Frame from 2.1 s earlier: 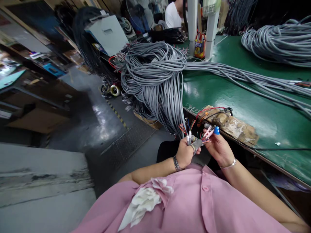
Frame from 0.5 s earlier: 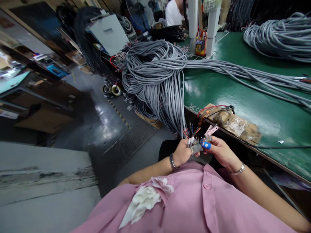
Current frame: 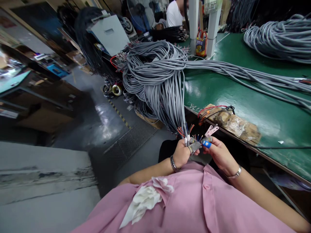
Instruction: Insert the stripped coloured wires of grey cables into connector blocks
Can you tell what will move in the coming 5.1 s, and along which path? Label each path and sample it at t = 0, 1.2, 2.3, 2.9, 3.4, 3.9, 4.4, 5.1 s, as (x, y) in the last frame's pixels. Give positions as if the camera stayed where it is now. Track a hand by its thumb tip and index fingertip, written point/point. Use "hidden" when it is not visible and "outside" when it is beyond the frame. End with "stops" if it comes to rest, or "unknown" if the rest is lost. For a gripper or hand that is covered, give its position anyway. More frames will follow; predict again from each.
left hand: (200, 143)/(198, 150) (207, 141)/(203, 147) (207, 140)/(204, 146) (203, 143)/(201, 149) (203, 139)/(201, 145) (205, 150)/(201, 154) (203, 145)/(201, 151) (197, 140)/(195, 146)
right hand: (203, 143)/(204, 144) (216, 127)/(210, 133) (220, 127)/(208, 132) (220, 127)/(210, 130) (217, 127)/(210, 128) (206, 143)/(205, 143) (207, 145)/(206, 144) (203, 142)/(205, 144)

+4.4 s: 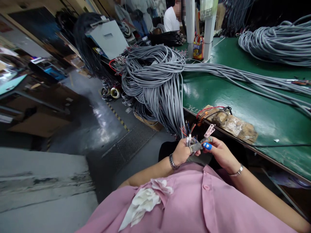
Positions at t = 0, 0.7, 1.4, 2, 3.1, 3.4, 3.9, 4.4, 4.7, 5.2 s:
left hand: (202, 145)/(200, 151) (196, 141)/(195, 146) (198, 143)/(197, 148) (197, 142)/(195, 147) (205, 145)/(200, 150) (203, 141)/(201, 145) (203, 142)/(200, 146) (200, 137)/(199, 142) (202, 138)/(201, 144) (201, 144)/(199, 147)
right hand: (205, 145)/(205, 144) (202, 142)/(204, 144) (200, 142)/(203, 144) (217, 132)/(208, 136) (220, 126)/(207, 131) (218, 127)/(207, 132) (222, 126)/(208, 132) (216, 128)/(209, 132) (215, 127)/(208, 130) (212, 135)/(205, 140)

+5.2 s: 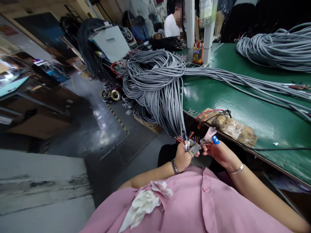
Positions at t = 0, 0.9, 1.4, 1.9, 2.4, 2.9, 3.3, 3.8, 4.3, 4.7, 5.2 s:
grey cables with stripped coloured wires: (188, 144) (187, 143) (186, 142) (184, 139) (191, 139) (186, 143) (189, 140) (188, 143) (192, 146) (184, 147) (190, 156)
left hand: (201, 147)/(199, 150) (200, 147)/(198, 151) (198, 144)/(197, 149) (198, 142)/(198, 146) (204, 143)/(202, 148) (200, 145)/(200, 150) (202, 141)/(201, 146) (201, 145)/(200, 149) (201, 153)/(201, 150) (195, 155)/(197, 150) (200, 164)/(202, 156)
right hand: (212, 139)/(205, 143) (201, 145)/(203, 147) (201, 145)/(202, 144) (218, 134)/(208, 137) (215, 130)/(208, 133) (217, 129)/(208, 132) (217, 131)/(206, 135) (222, 131)/(209, 135) (221, 143)/(216, 143) (210, 153)/(207, 151) (194, 163)/(191, 158)

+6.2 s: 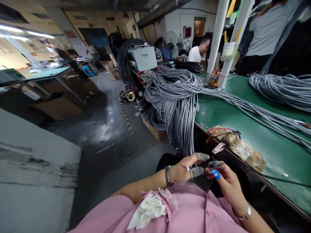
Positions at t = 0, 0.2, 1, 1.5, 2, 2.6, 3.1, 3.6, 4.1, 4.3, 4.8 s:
grey cables with stripped coloured wires: (190, 169) (203, 176) (185, 158) (195, 162) (198, 164) (193, 155) (193, 158) (192, 155) (199, 150) stops
left hand: (204, 173)/(209, 159) (211, 186)/(218, 165) (189, 154)/(197, 151) (204, 168)/(207, 154) (211, 171)/(207, 173) (205, 156)/(203, 161) (205, 161)/(201, 165) (204, 158)/(199, 162) (212, 158)/(208, 161) stops
right hand: (213, 171)/(210, 167) (210, 170)/(209, 165) (221, 179)/(215, 173) (209, 169)/(203, 166) (211, 163)/(210, 164) (209, 164)/(210, 167) (208, 161)/(208, 162) (220, 159)/(219, 161) (225, 149)/(217, 153) (227, 147)/(216, 150) (228, 146)/(217, 148)

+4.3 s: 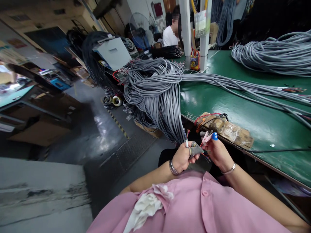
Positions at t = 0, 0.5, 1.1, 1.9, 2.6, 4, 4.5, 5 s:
grey cables with stripped coloured wires: (188, 144) (189, 145) (188, 145) (187, 146) (187, 146) (187, 147) (187, 148) (183, 150)
left hand: (202, 149)/(198, 152) (203, 150)/(198, 154) (201, 149)/(198, 153) (199, 150)/(197, 154) (200, 148)/(196, 153) (200, 146)/(197, 151) (200, 148)/(197, 153) (195, 149)/(193, 154)

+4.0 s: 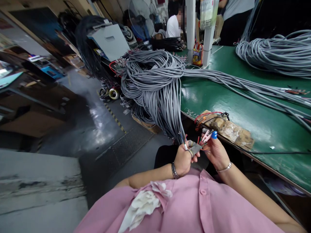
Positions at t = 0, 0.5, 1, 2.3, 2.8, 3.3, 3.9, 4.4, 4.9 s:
grey cables with stripped coloured wires: (186, 146) (186, 147) (182, 149) (191, 145) (187, 148) (187, 145) (187, 148) (193, 155) (189, 151)
left hand: (200, 146)/(197, 151) (200, 147)/(196, 152) (195, 148)/(192, 153) (205, 147)/(200, 152) (201, 149)/(198, 154) (200, 143)/(197, 149) (199, 147)/(196, 152) (206, 161)/(200, 163) (200, 152)/(197, 155)
right hand: (214, 133)/(206, 134) (215, 133)/(205, 136) (217, 136)/(205, 139) (215, 132)/(204, 137) (219, 132)/(207, 136) (216, 132)/(206, 137) (215, 136)/(205, 142) (201, 152)/(200, 154) (204, 154)/(206, 159)

